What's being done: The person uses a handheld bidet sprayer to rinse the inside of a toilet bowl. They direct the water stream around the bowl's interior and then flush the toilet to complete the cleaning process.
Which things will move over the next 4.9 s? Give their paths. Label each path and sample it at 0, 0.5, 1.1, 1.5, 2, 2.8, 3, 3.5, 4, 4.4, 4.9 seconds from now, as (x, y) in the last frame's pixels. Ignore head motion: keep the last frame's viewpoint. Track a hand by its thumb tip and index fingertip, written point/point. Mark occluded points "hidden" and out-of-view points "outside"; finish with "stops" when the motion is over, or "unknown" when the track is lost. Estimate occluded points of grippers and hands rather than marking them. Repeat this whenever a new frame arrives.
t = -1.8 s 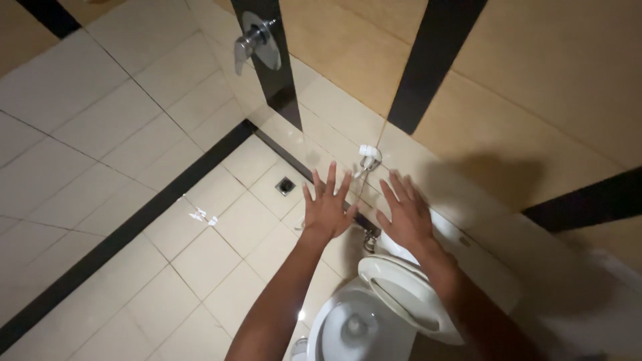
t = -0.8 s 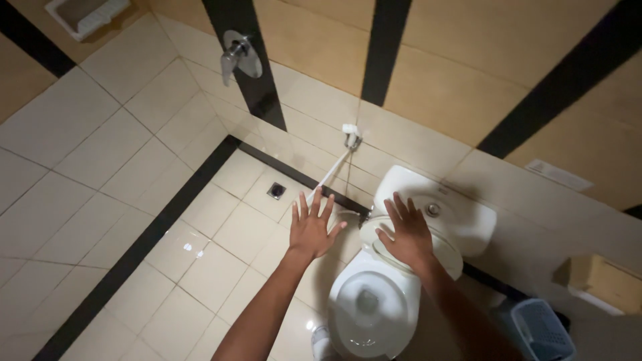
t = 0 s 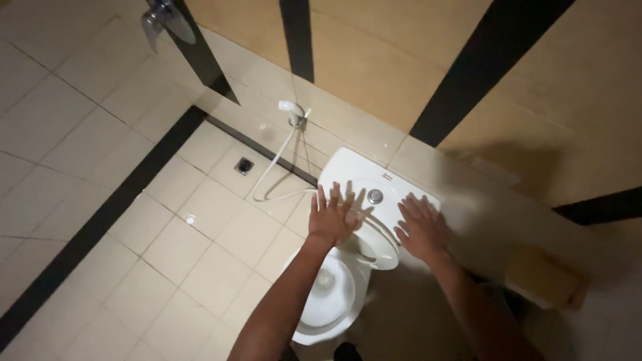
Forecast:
left hand: (359, 219)/(351, 191) (370, 217)/(367, 199) (375, 208)/(367, 195) (378, 202)/(371, 194) (378, 205)/(373, 194) (346, 208)/(340, 178) (336, 209)/(329, 180) (292, 216)/(278, 191) (266, 239)/(254, 213) (308, 245)/(303, 216) (344, 248)/(345, 219)
right hand: (397, 227)/(401, 204) (387, 223)/(387, 202) (387, 216)/(378, 197) (378, 216)/(377, 194) (388, 216)/(381, 194) (393, 213)/(396, 187) (387, 212)/(389, 184) (353, 210)/(355, 179) (342, 233)/(346, 202) (361, 251)/(368, 223) (368, 243)/(369, 221)

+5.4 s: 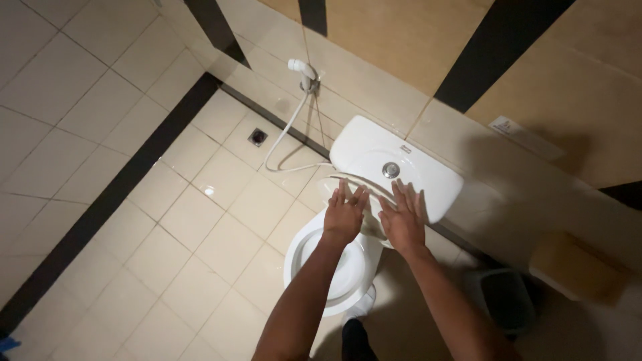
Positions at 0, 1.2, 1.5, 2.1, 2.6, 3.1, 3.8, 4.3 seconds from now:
white toilet seat ring: (367, 214) (324, 266) stops
white toilet lid: (372, 203) (372, 203) (372, 203) (372, 203) (372, 203) (372, 203) (370, 212) (356, 220)
left hand: (360, 216)/(365, 190) (281, 299)/(286, 294) (274, 296)/(283, 286) (276, 298)/(267, 273) (295, 269)/(291, 244) (351, 221)/(351, 193) (364, 204)/(368, 184) (339, 227)/(350, 211)
right hand: (381, 214)/(379, 198) (302, 317)/(304, 303) (294, 320)/(296, 296) (291, 311)/(297, 287) (317, 283)/(323, 263) (372, 228)/(380, 208) (384, 214)/(385, 203) (371, 236)/(369, 231)

